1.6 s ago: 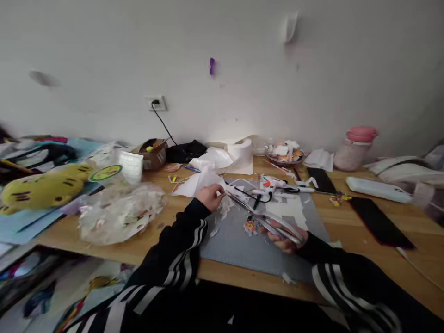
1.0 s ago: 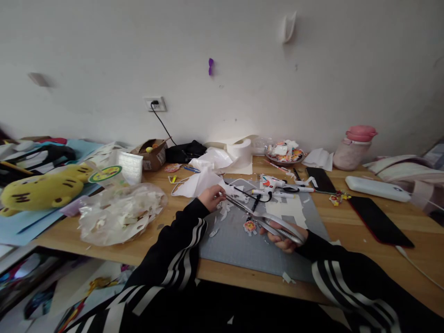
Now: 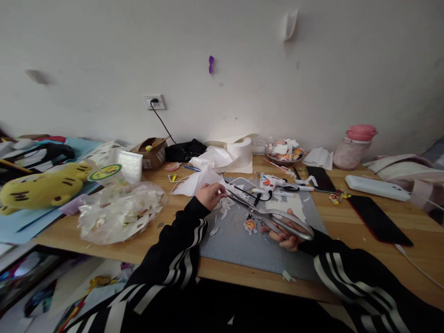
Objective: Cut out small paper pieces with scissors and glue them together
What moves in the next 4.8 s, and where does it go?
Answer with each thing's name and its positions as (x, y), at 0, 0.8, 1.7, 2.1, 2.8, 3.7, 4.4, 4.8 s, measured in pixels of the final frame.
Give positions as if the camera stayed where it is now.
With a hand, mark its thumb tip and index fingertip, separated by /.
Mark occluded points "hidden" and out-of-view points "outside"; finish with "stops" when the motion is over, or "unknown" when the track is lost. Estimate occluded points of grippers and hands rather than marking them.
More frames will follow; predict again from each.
right hand: (276, 211)/(262, 233) (280, 223)/(264, 236) (278, 224)/(260, 237) (276, 224)/(260, 236) (275, 224)/(259, 237) stops

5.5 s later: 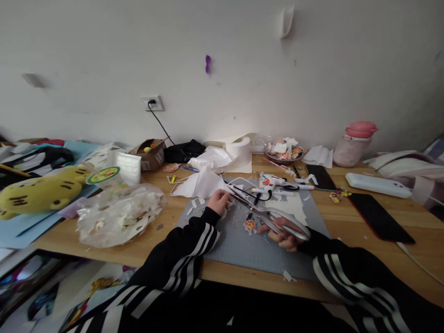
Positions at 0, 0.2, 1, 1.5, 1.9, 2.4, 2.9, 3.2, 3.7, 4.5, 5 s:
tiny white paper piece: (228, 191) (228, 191) (225, 190) (225, 190) (218, 194) (222, 192) (223, 191) (225, 190) (208, 187) (217, 191) (219, 192)
left hand: (234, 191)/(227, 195) (233, 192)/(227, 196) (229, 194)/(225, 195) (224, 198)/(223, 197) (223, 196)/(221, 196) (224, 197)/(222, 197) (225, 197)/(224, 198) (226, 196)/(224, 197) (211, 185)/(211, 187) (218, 193)/(220, 193) (223, 195)/(223, 196)

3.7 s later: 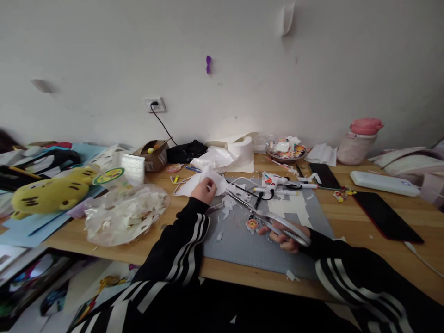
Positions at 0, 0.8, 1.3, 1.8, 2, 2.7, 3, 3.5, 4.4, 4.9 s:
tiny white paper piece: (210, 187) (219, 190) (222, 192) (221, 190) (222, 190) (221, 189) (221, 189) (222, 190) (227, 193) (227, 192)
left hand: (213, 185)/(213, 187) (221, 193)/(222, 192) (225, 195)/(225, 195) (226, 195)/(224, 197) (228, 194)/(225, 198) (229, 192)/(225, 196) (229, 193)/(224, 196) (227, 193)/(224, 196) (229, 193)/(226, 196) (227, 193)/(228, 192)

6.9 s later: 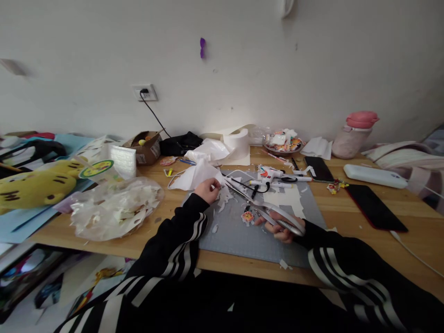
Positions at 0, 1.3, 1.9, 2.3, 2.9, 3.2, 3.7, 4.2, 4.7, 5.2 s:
large grey-and-white scissors: (260, 203) (271, 194) (271, 194) (274, 191) (272, 199) (272, 198) (266, 202) (262, 207) stops
orange cartoon paper cutout: (248, 216) (250, 218) (251, 219) (238, 197) (228, 190) (229, 190) (226, 187) (225, 186) (226, 187) (228, 187)
left hand: (217, 190)/(219, 190) (250, 217)/(243, 214) (252, 223)/(248, 218) (246, 197)/(237, 195) (234, 185)/(226, 187) (233, 183)/(224, 185) (228, 183)/(221, 184) (228, 182)/(221, 184) (232, 185)/(224, 185) (233, 188)/(225, 186)
right hand: (269, 215)/(257, 226) (280, 203)/(263, 211) (279, 202)/(262, 210) (288, 202)/(266, 210) (290, 200)/(261, 218) (288, 202)/(263, 217) (284, 210)/(258, 220) (275, 221)/(255, 222) (273, 225)/(255, 224) (271, 225)/(255, 224)

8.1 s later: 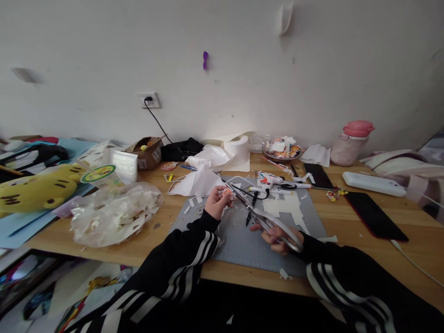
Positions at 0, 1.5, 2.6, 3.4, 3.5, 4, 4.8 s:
left hand: (233, 192)/(226, 190) (232, 191)/(222, 191) (232, 192)/(223, 191) (232, 192)/(223, 191) (231, 191)/(222, 191) (227, 190)/(216, 189) (231, 192)/(220, 191)

